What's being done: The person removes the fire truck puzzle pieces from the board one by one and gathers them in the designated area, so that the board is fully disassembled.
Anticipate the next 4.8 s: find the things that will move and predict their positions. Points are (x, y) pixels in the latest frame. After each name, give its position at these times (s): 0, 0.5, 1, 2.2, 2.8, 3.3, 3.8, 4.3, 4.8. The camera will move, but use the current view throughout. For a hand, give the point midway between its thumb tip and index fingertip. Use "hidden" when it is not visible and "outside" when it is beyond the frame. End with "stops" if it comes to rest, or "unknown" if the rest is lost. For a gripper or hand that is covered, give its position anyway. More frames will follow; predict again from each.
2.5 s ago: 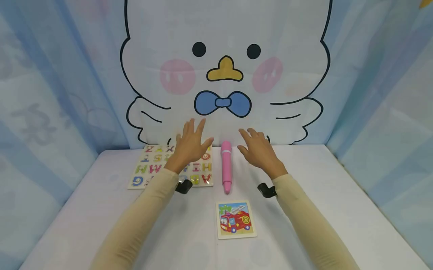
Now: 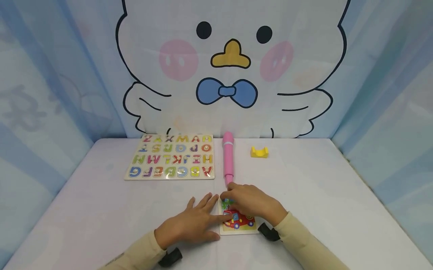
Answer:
puzzle piece with green tree: (226, 203) (226, 203) (226, 203) (225, 207) (226, 205) (226, 204) (243, 188) (259, 185) (256, 185)
right hand: (226, 205) (226, 205) (225, 205) (227, 205) (226, 205) (226, 204) (243, 188) (260, 183) (257, 183)

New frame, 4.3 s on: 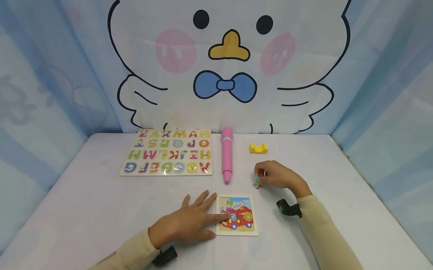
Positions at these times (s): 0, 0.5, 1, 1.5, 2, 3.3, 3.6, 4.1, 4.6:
right hand: (259, 180) (255, 179) (254, 179) (248, 179) (231, 204) stops

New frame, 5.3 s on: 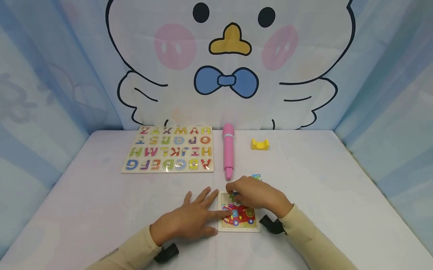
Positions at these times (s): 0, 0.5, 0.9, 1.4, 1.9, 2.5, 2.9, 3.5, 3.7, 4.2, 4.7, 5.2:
puzzle piece with sky, leaves and ladder: (233, 197) (243, 181) (270, 174) (267, 177) stops
puzzle piece with blue sky, ladder tip and red tab: (247, 198) (247, 198) (247, 198) (247, 198) (247, 198) (247, 198) (247, 198) (247, 197) (247, 197) (247, 196) (254, 192) (288, 169)
right hand: (233, 199) (242, 183) (270, 173) (268, 177) (268, 177) (250, 187) (244, 198) (246, 198) (247, 198) (245, 198) (252, 194) (286, 170)

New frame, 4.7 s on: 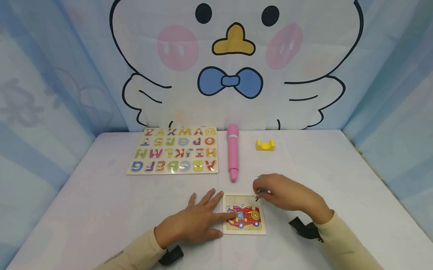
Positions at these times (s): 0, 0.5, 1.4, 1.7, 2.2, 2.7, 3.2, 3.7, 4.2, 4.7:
puzzle piece with blue sky, ladder tip and red tab: (259, 194) (294, 171) (290, 179) stops
right hand: (258, 196) (292, 171) (287, 179) (288, 179) (287, 178) (258, 185) (239, 211) (236, 213) (234, 211) (232, 211)

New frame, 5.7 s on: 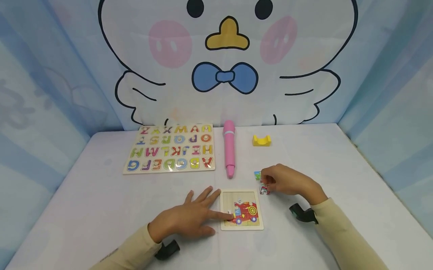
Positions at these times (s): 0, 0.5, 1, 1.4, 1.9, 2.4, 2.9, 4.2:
right hand: (266, 188) (264, 187) (264, 186) (263, 186) (257, 188) (239, 207) stops

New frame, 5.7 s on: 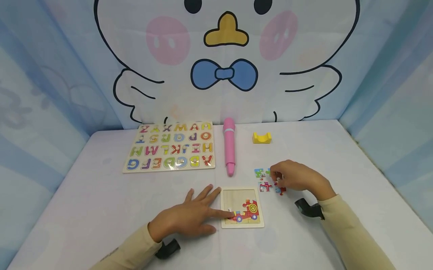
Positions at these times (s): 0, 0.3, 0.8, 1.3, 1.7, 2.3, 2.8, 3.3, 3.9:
right hand: (276, 183) (275, 182) (274, 183) (275, 182) (275, 183) (252, 197) (249, 206) stops

